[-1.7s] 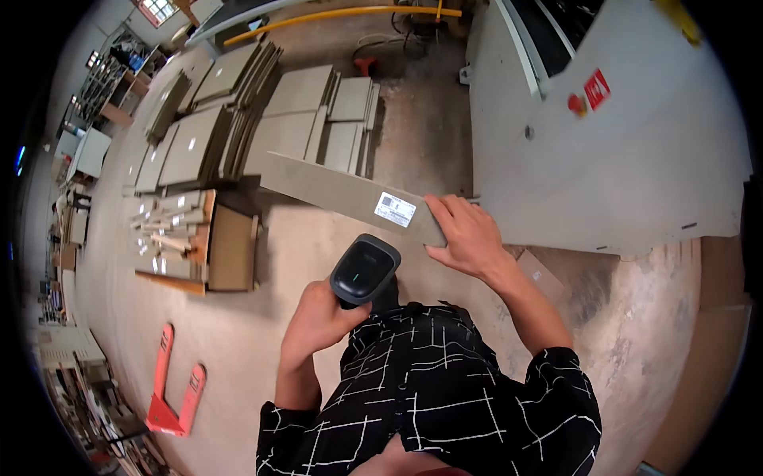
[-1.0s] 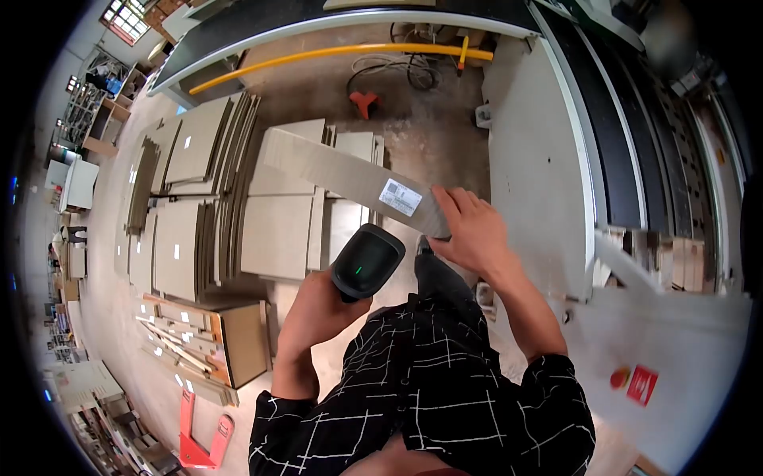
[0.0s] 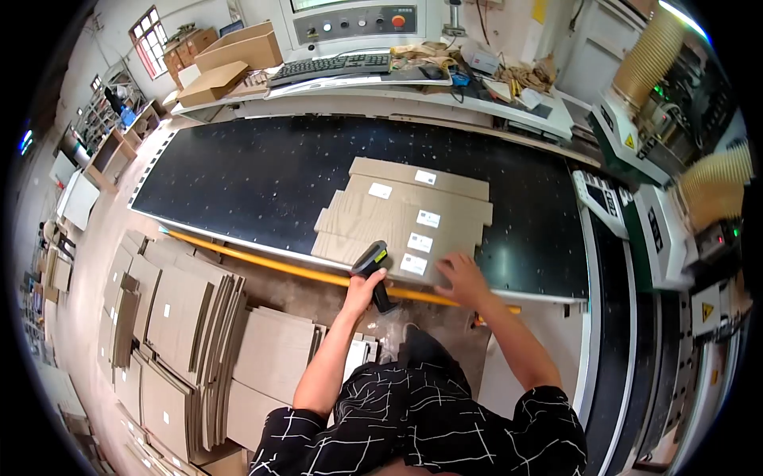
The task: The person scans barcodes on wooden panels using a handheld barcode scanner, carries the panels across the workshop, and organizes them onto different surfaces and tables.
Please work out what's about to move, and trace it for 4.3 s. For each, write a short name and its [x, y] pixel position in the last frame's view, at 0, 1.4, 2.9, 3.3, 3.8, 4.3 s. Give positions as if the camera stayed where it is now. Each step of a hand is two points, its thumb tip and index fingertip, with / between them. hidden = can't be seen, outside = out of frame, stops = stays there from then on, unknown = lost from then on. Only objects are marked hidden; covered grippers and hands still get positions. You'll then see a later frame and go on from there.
black handheld barcode scanner: [373, 264] [395, 190] [379, 202] [369, 210] [255, 387] outside
short wide labelled wooden panel: [387, 256] [407, 254] [407, 254] [407, 254] [407, 254] hidden
short wide labelled wooden panel: [421, 178] [421, 178] [547, 151] [545, 152] hidden hidden
long wooden panel with drilled holes: hidden [436, 190] [450, 228] [443, 232] [352, 334] outside
left hand: [384, 270]/[384, 273] [405, 188]/[403, 194] [387, 202]/[383, 207] [377, 211]/[374, 215] [267, 385]/[263, 378] outside
right hand: [439, 288]/[440, 265] [437, 190]/[426, 174] [529, 156]/[533, 155] [526, 157]/[530, 158] [473, 251]/[451, 219] [406, 470]/[372, 467]

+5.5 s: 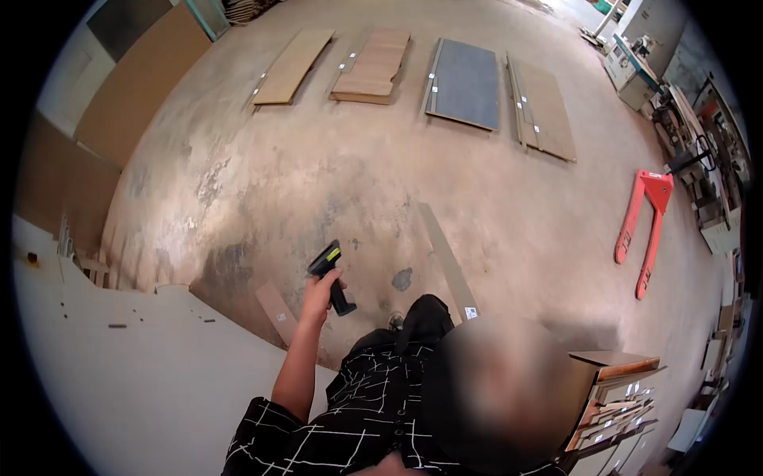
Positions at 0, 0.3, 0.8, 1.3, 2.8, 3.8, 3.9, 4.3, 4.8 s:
black handheld barcode scanner: [328, 264] [339, 172] [271, 129] [254, 75] [300, 46] [392, 70] [419, 85] [528, 170] [607, 297]
long wooden panel with drilled holes: [451, 264] [430, 206] [369, 111] [334, 90] [366, 47] [366, 47] [366, 47] hidden hidden
left hand: [338, 269]/[338, 276] [349, 177]/[345, 183] [279, 126]/[277, 133] [260, 74]/[257, 79] [306, 43]/[302, 47] [390, 74]/[385, 74] [414, 88]/[410, 88] [519, 168]/[515, 165] [603, 294]/[601, 286]
right hand: [474, 362]/[493, 356] [449, 249]/[468, 248] [359, 97]/[372, 101] [312, 76]/[326, 77] [339, 57]/[345, 57] [421, 145]/[423, 156] [433, 168]/[434, 180] [447, 274]/[440, 281] [458, 300]/[453, 299]

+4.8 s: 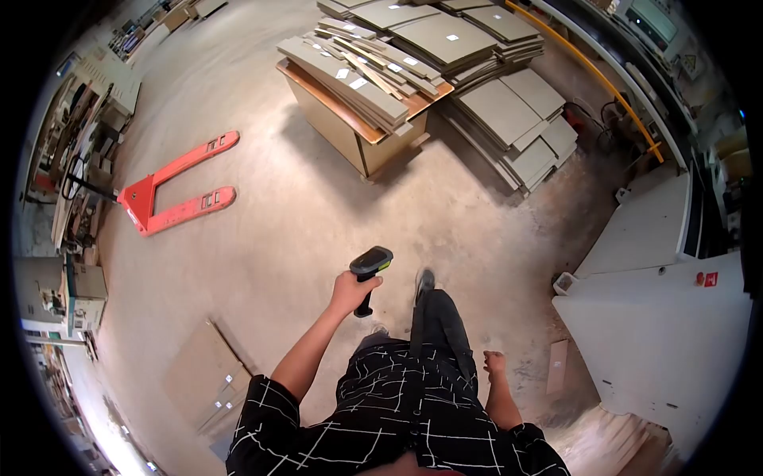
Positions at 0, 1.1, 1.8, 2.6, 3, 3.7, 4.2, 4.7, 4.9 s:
black handheld barcode scanner: [370, 265] [339, 91] [359, 82] [370, 79] [365, 75] [393, 78] [404, 85] [390, 152] [398, 287]
narrow labelled wooden strip: hidden [367, 59] [367, 59] [367, 59] [367, 59] [381, 74] [403, 75] [366, 125] [355, 254]
bundle of labelled wooden strips: hidden [386, 59] [382, 58] [382, 63] [389, 65] [416, 86] [439, 96] [412, 93] [355, 157]
left hand: [378, 279]/[367, 283] [350, 91]/[348, 98] [370, 80]/[370, 86] [382, 77]/[381, 85] [377, 73]/[377, 80] [407, 80]/[400, 89] [419, 88]/[415, 91] [420, 144]/[404, 144] [428, 270]/[404, 267]
right hand: [482, 351]/[484, 353] [375, 84]/[389, 71] [400, 69]/[404, 56] [394, 76]/[403, 62] [410, 79]/[417, 65] [441, 108]/[450, 88] [478, 121]/[482, 104] [482, 129]/[468, 108] [449, 177]/[424, 151]

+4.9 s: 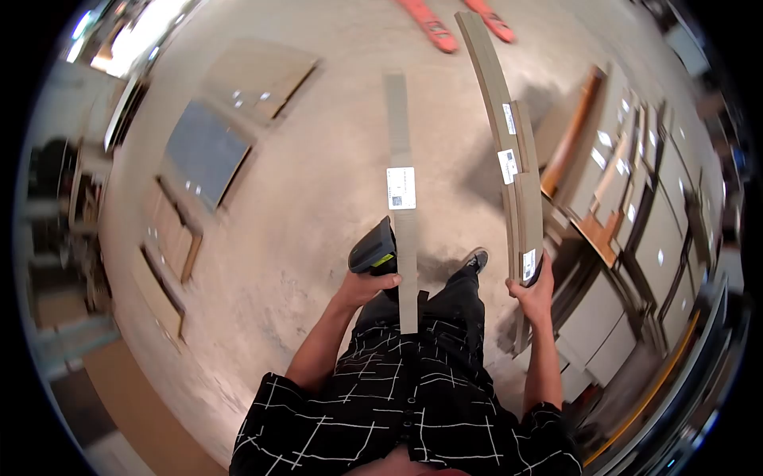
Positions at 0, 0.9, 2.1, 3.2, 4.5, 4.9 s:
black handheld barcode scanner: [374, 251] [199, 184] [268, 115] [246, 107] hidden [193, 169]
narrow labelled wooden strip: [402, 196] [203, 171] [264, 107] [257, 105] stops
bundle of labelled wooden strips: [515, 173] [258, 128] [289, 68] [240, 101] [198, 139] [186, 166]
left hand: [398, 280]/[399, 253] [206, 183]/[206, 181] [272, 110]/[273, 113] [241, 107]/[247, 104] [199, 145]/[205, 138] [189, 172]/[196, 161]
right hand: [509, 284]/[535, 251] [265, 160]/[282, 139] [287, 69]/[296, 62] [247, 82]/[251, 75] [199, 120]/[203, 114] [184, 137]/[193, 134]

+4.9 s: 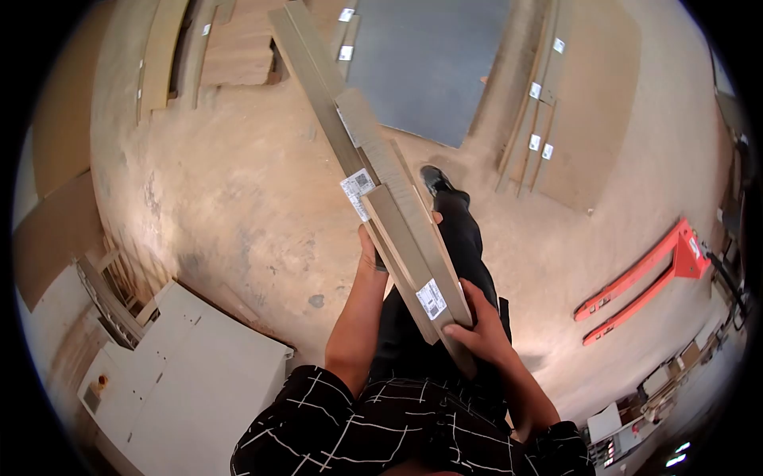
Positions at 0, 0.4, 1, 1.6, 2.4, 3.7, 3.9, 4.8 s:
black handheld barcode scanner: [379, 256] hidden hidden [111, 183] [120, 155] [124, 170] [126, 167] [126, 160]
bundle of labelled wooden strips: [379, 196] [264, 151] [172, 155] [111, 158] [108, 145] [110, 160] [112, 157] [112, 150]
narrow labelled wooden strip: hidden hidden hidden [148, 78] [170, 53] stops
narrow labelled wooden strip: hidden hidden [247, 106] [247, 106] [247, 106] [196, 91] [200, 73] [206, 63]
left hand: [368, 209]/[400, 201] [253, 152]/[286, 143] [174, 177]/[185, 167] [107, 177]/[121, 165] [111, 161]/[112, 165] [123, 176]/[122, 188] [118, 174]/[119, 180] [123, 165]/[124, 170]
right hand: [444, 330]/[462, 282] [355, 318]/[372, 256] [204, 244]/[197, 211] [172, 110]/[176, 91] [199, 106]/[204, 110] [190, 112]/[198, 118] [193, 94]/[201, 98] [194, 105]/[203, 103]

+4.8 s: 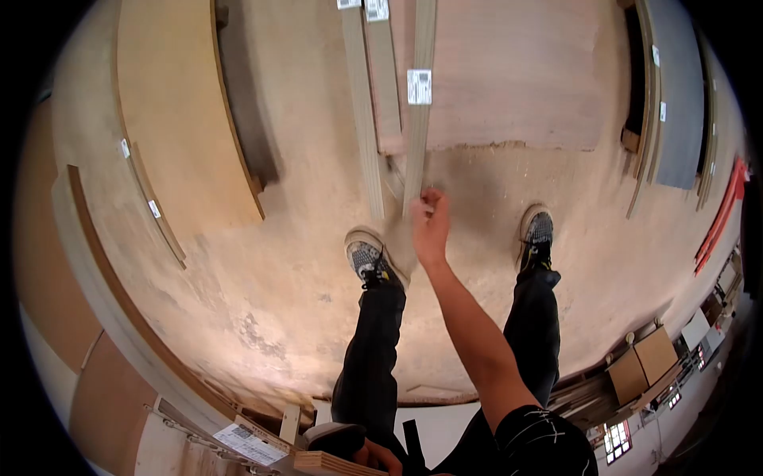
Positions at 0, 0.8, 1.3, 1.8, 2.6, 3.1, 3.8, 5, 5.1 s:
black handheld barcode scanner: [334, 438] [329, 446] outside outside hidden hidden hidden hidden hidden
bundle of labelled wooden strips: [250, 440] [240, 452] outside outside hidden hidden hidden hidden hidden
narrow labelled wooden strip: [418, 87] [401, 81] stops
short narrow labelled wooden strip: [396, 181] [404, 204] [408, 298] [450, 361] [688, 213] [674, 130] stops
left hand: [352, 460]/[373, 467] [372, 471]/outside outside outside unknown
right hand: [405, 205]/[424, 191] [420, 231]/[432, 216] [442, 350]/[437, 329] [504, 433]/[500, 404] [696, 269]/[698, 260] [691, 238]/[693, 227] [717, 244]/[711, 231] unknown

